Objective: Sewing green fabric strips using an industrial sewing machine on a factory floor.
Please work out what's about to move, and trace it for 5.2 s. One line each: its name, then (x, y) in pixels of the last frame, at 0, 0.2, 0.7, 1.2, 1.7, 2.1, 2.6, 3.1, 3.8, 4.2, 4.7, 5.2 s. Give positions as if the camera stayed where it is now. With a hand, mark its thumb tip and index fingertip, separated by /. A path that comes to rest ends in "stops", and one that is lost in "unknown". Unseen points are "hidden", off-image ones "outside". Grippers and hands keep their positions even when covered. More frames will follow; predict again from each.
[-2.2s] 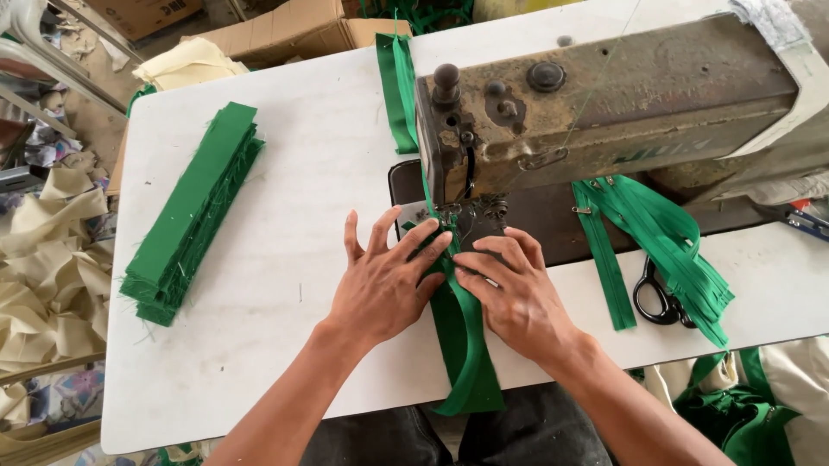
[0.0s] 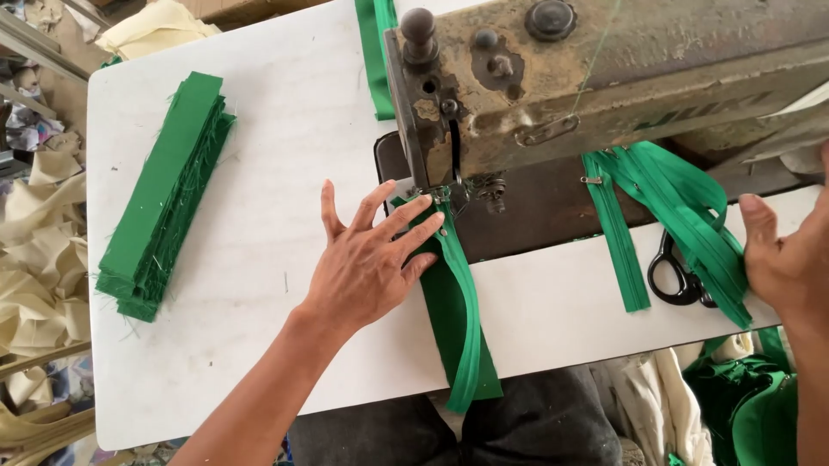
green zipper: (468, 300) (470, 299) (469, 302) (469, 303) (468, 310) (465, 303) (478, 290) (481, 288) (463, 305) (464, 304) (463, 300) (458, 296)
green fabric strip: (444, 311) (445, 309) (441, 310) (442, 308) (444, 305) (438, 297) (442, 293) (442, 291) (437, 297) (437, 296) (438, 292) (434, 283)
left hand: (431, 255)/(440, 221) (430, 252)/(440, 217) (428, 260)/(441, 227) (426, 255)/(440, 220) (427, 246)/(434, 217) (437, 220)/(439, 217) (428, 218)/(416, 216) (433, 218)/(422, 222) (422, 226)/(420, 231) (426, 228)/(420, 232) (426, 236)/(432, 226) (423, 219)/(427, 213)

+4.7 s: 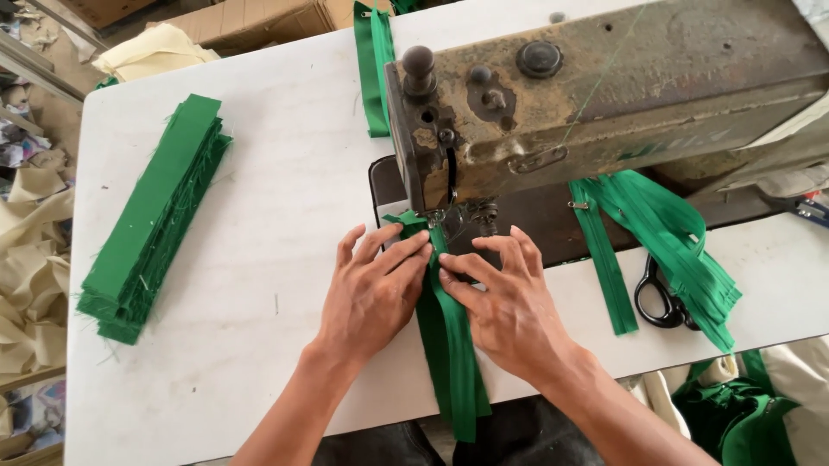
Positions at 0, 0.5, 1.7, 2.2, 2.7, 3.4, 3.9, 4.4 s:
green zipper: (457, 326) (452, 322) (455, 321) (454, 322) (454, 322) (454, 321) (477, 304) (490, 291)
green fabric strip: (433, 318) (428, 309) (430, 309) (429, 307) (428, 307) (428, 306) (435, 304) (437, 301)
left hand: (421, 262)/(427, 252) (417, 244)/(421, 239) (412, 245)/(424, 233) (413, 245)/(423, 233) (413, 244)/(422, 232) (416, 240)/(417, 235) (423, 243)/(416, 228) (427, 243)/(415, 225)
right hand: (469, 290)/(443, 278) (463, 271)/(441, 260) (461, 271)/(438, 260) (459, 271)/(440, 259) (459, 271)/(440, 259) (462, 272)/(439, 257) (455, 257)/(439, 246) (471, 240)/(453, 234)

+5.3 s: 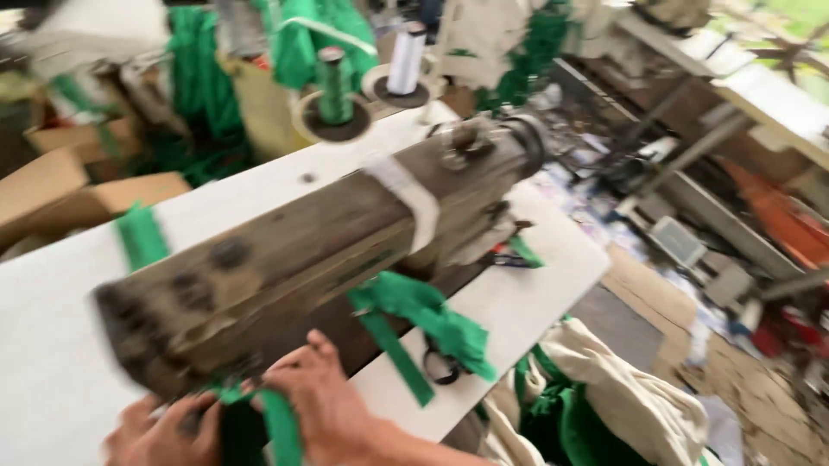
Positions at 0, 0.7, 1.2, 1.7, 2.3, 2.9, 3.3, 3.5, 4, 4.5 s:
green zipper: (280, 421) outside outside outside outside outside stops
green fabric strip: (241, 430) outside outside outside outside outside outside stops
left hand: (214, 400)/(203, 392) (188, 415)/(192, 418) (196, 399)/(177, 391) outside outside/(204, 448) outside/(214, 434) outside/(221, 440) outside/(223, 441) outside/(227, 440) outside/(231, 440)
right hand: (262, 410)/(258, 392) (250, 446)/(229, 450) (249, 448)/(238, 446) outside outside outside outside outside outside outside

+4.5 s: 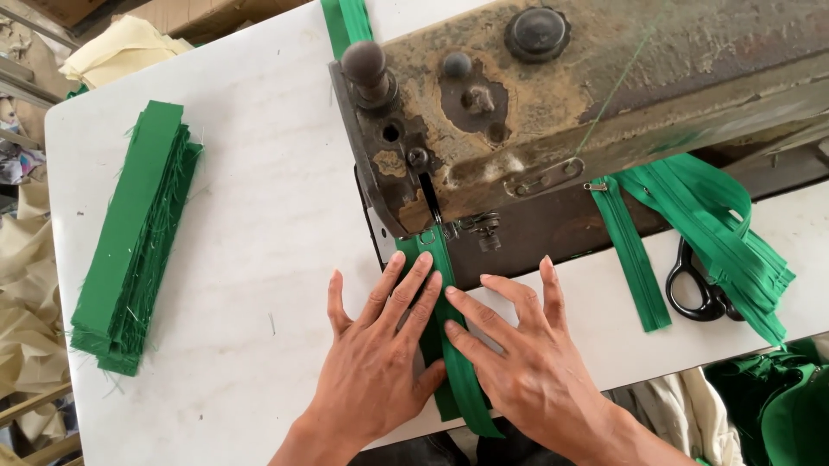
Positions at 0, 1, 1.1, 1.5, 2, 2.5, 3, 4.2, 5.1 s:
green zipper: (453, 317) (449, 311) (450, 314) (451, 309) (442, 278) (444, 277) (428, 239) (433, 238) (409, 198)
green fabric strip: (430, 317) (413, 266) (411, 269) (407, 257) (394, 225) (394, 221) (381, 187) (384, 184) (378, 167)
left hand: (448, 363)/(439, 279) (445, 341)/(434, 269) (446, 344)/(433, 270) (449, 341)/(432, 267) (441, 313)/(424, 248) (443, 313)/(429, 260) (430, 274)/(415, 227) (435, 277)/(426, 256) (429, 261)/(421, 244)
right hand: (466, 350)/(452, 331) (472, 326)/(453, 318) (474, 329)/(454, 321) (477, 330)/(453, 319) (471, 304)/(447, 296) (472, 306)/(448, 295) (464, 260)/(436, 252) (457, 269)/(441, 266) (459, 241)/(443, 237)

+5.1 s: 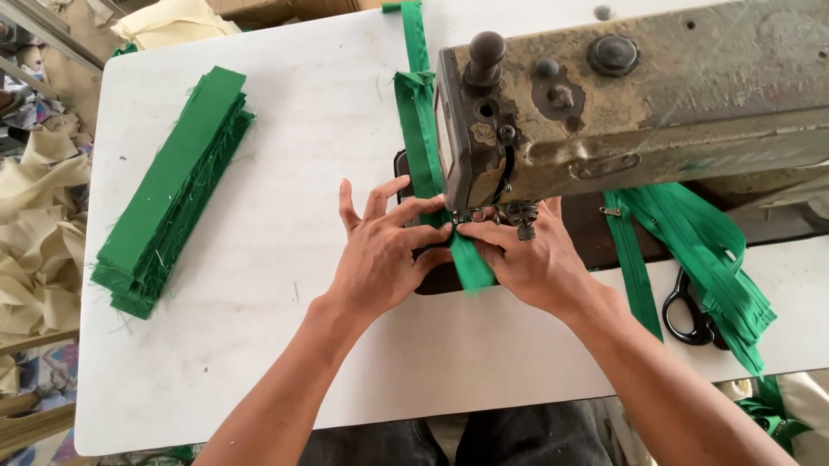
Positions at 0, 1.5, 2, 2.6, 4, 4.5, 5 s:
green zipper: (443, 194) (442, 197) (442, 211) (444, 213) (445, 221) (451, 218) (445, 208)
left hand: (453, 254)/(447, 238) (438, 215)/(432, 226) (433, 209)/(429, 231) (433, 255)/(436, 246) (458, 288)/(463, 243) (455, 278)/(459, 246) (468, 263)/(454, 229)
right hand: (481, 241)/(467, 236) (489, 220)/(458, 219) (462, 230)/(464, 234) (483, 263)/(465, 246) (461, 291)/(466, 273) (671, 279)/(706, 237) unknown

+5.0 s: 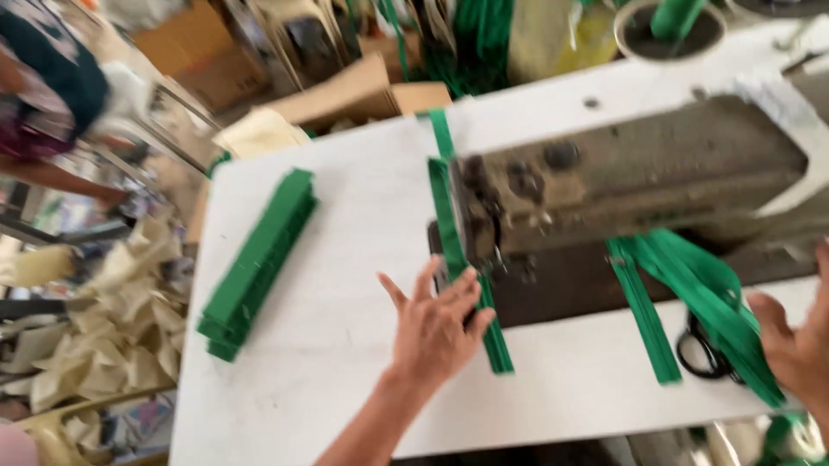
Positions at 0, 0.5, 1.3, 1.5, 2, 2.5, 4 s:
green zipper: (473, 269) (482, 283) (482, 284) (486, 285) (486, 281) (483, 278) (470, 232)
green fabric strip: (448, 227) (451, 230) (446, 227) (446, 231) (445, 226) (448, 219) (441, 185)
left hand: (494, 314)/(482, 287) (493, 314)/(482, 293) (492, 317)/(481, 298) (493, 320)/(483, 301) (492, 313)/(483, 293) (482, 308)/(478, 277) (484, 330)/(488, 308)

